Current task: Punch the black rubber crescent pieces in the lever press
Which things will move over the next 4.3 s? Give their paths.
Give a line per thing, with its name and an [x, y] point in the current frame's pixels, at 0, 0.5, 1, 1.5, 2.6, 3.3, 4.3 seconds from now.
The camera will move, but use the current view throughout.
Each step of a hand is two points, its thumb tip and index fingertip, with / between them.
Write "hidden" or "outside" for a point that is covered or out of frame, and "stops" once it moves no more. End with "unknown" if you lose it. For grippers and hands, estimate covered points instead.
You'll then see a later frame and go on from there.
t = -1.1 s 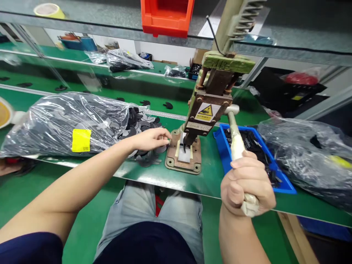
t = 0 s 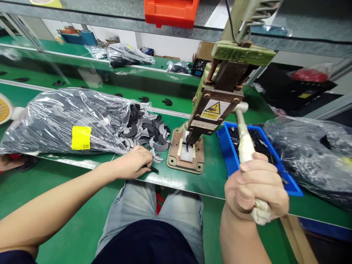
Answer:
tape-wrapped press lever: [246, 149] [247, 149] [247, 149] [247, 149] [318, 133] outside outside
black rubber crescent piece: [187, 144] [187, 144] [187, 144] [187, 144] [187, 143] [174, 168] [177, 165]
black rubber crescent piece: [153, 169] [167, 161] [175, 143] [179, 143] [180, 143] [162, 164] [170, 177]
left hand: [149, 168]/[148, 167] [167, 163]/[165, 162] [179, 141]/[174, 142] [184, 141]/[177, 144] [187, 141]/[177, 142] [177, 161]/[164, 165] [179, 163]/[165, 172]
right hand: [241, 185]/[244, 192] [242, 188]/[243, 191] [244, 186]/[244, 192] [241, 186]/[247, 193] [344, 148]/outside [172, 164]/[175, 163] [180, 175]/[177, 171]

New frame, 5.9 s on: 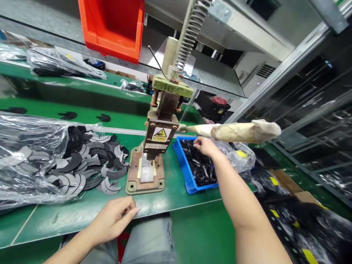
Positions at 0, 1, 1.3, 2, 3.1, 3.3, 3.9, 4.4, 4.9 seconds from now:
tape-wrapped press lever: [231, 132] [231, 132] [231, 132] [228, 141] [186, 160] stops
small black plastic clip: hidden [160, 196] [144, 205] [144, 162] stops
black rubber crescent piece: hidden hidden hidden hidden [109, 183] [110, 184] [130, 164] [140, 159] [140, 163]
left hand: [136, 209]/[129, 216] [140, 208]/[139, 201] [139, 213]/[141, 202] [138, 164]/[143, 163] [105, 189]/[111, 179] [108, 188]/[105, 186] [134, 166]/[126, 163] [146, 159]/[138, 160] [150, 161]/[143, 158]

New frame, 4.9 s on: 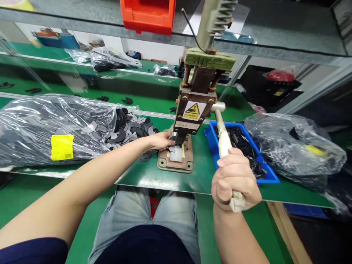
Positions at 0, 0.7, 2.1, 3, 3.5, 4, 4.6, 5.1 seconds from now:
tape-wrapped press lever: [225, 145] [225, 144] [225, 143] [224, 142] [264, 140] [306, 92] stops
small black plastic clip: [177, 145] [177, 145] [177, 145] [177, 145] [178, 145] [169, 163] [174, 171] [171, 175]
black rubber crescent piece: [172, 144] [175, 143] [175, 143] [175, 143] [175, 143] [167, 161] [169, 168] [167, 165]
black rubber crescent piece: hidden [151, 148] [166, 143] [167, 142] [168, 143] [154, 160] [160, 166] [161, 175]
left hand: [181, 144]/[174, 140] [148, 152]/[147, 147] [172, 140]/[166, 143] [174, 143]/[168, 141] [176, 142]/[167, 143] [165, 156]/[155, 159] [172, 164]/[161, 165] [166, 166]/[158, 170]
right hand: [222, 179]/[221, 185] [219, 177]/[221, 183] [220, 178]/[222, 184] [221, 177]/[221, 184] [261, 153]/[284, 138] [170, 165]/[173, 159] [170, 169]/[170, 166] [170, 175]/[169, 172]

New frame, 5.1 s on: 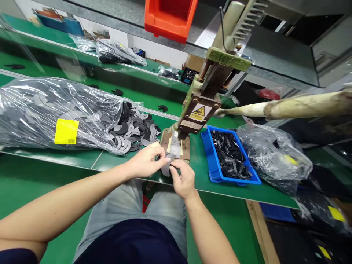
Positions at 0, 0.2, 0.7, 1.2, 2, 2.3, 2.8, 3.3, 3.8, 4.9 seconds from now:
tape-wrapped press lever: [283, 109] [283, 109] [283, 109] [283, 109] [283, 109] [283, 109] [283, 109] [283, 109] [283, 109] [223, 142]
black rubber crescent piece: [171, 158] [170, 161] [204, 140] [211, 133] [222, 122] stops
black rubber crescent piece: [166, 166] [167, 170] [205, 146] [212, 136] [222, 122] stops
small black plastic clip: hidden hidden hidden hidden [228, 154] [231, 152] [179, 174] [178, 175] [174, 143] [179, 141]
left hand: [169, 159]/[161, 163] [173, 162]/[169, 161] [168, 168]/[161, 173] [166, 171]/[160, 176] [167, 175]/[160, 178] [168, 172]/[165, 174] [175, 179]/[177, 175] [176, 173]/[172, 178] [171, 145]/[170, 145] [150, 147]/[150, 144]
right hand: [171, 169]/[170, 165] [176, 171]/[173, 167] [211, 140]/[210, 143] unknown

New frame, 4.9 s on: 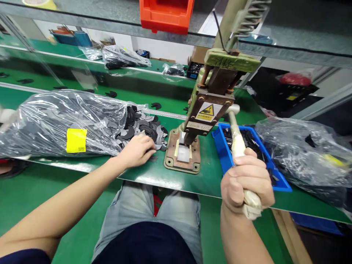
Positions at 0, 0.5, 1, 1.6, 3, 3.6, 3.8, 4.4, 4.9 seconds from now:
tape-wrapped press lever: [239, 147] [239, 146] [239, 148] [242, 147] [239, 148] [238, 146] [238, 146] [236, 147] [304, 123]
black rubber crescent piece: [152, 158] [157, 174] [158, 161] [180, 143] stops
black rubber crescent piece: hidden hidden hidden hidden [157, 182] [176, 144] stops
left hand: [155, 151]/[156, 149] [154, 187]/[163, 177] [159, 164]/[161, 162] [185, 144]/[178, 145] [149, 180]/[157, 178] [181, 142]/[175, 144] stops
right hand: [232, 179]/[234, 184] [233, 177]/[234, 185] [234, 179]/[234, 184] [235, 182]/[233, 184] [234, 177]/[236, 183] [234, 179]/[236, 181] [235, 179]/[236, 182] [234, 177]/[236, 184] [294, 140]/outside

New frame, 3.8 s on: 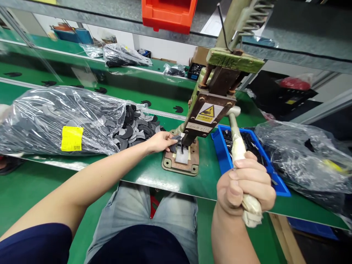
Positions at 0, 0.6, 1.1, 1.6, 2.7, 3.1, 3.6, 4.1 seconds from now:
tape-wrapped press lever: [239, 150] [237, 150] [313, 128] outside stops
small black plastic clip: [185, 147] [185, 147] [185, 147] [176, 171] [174, 180] hidden hidden hidden
black rubber crescent piece: [183, 146] [183, 146] [182, 145] [174, 169] [167, 164] [183, 176] hidden hidden
black rubber crescent piece: [175, 144] [175, 143] [175, 145] [163, 167] [164, 177] [177, 181] hidden hidden
left hand: [180, 142]/[174, 143] [180, 144]/[172, 142] [181, 144]/[172, 144] [172, 165]/[160, 167] [170, 170]/[163, 161] [173, 177]/[169, 179] [168, 180]/[161, 184] [167, 182]/[162, 186]
right hand: [235, 183]/[236, 187] [234, 181]/[236, 188] [299, 145]/outside [171, 171]/[173, 166] [172, 178]/[170, 175] [191, 178]/[188, 176] [246, 112]/[251, 112] unknown

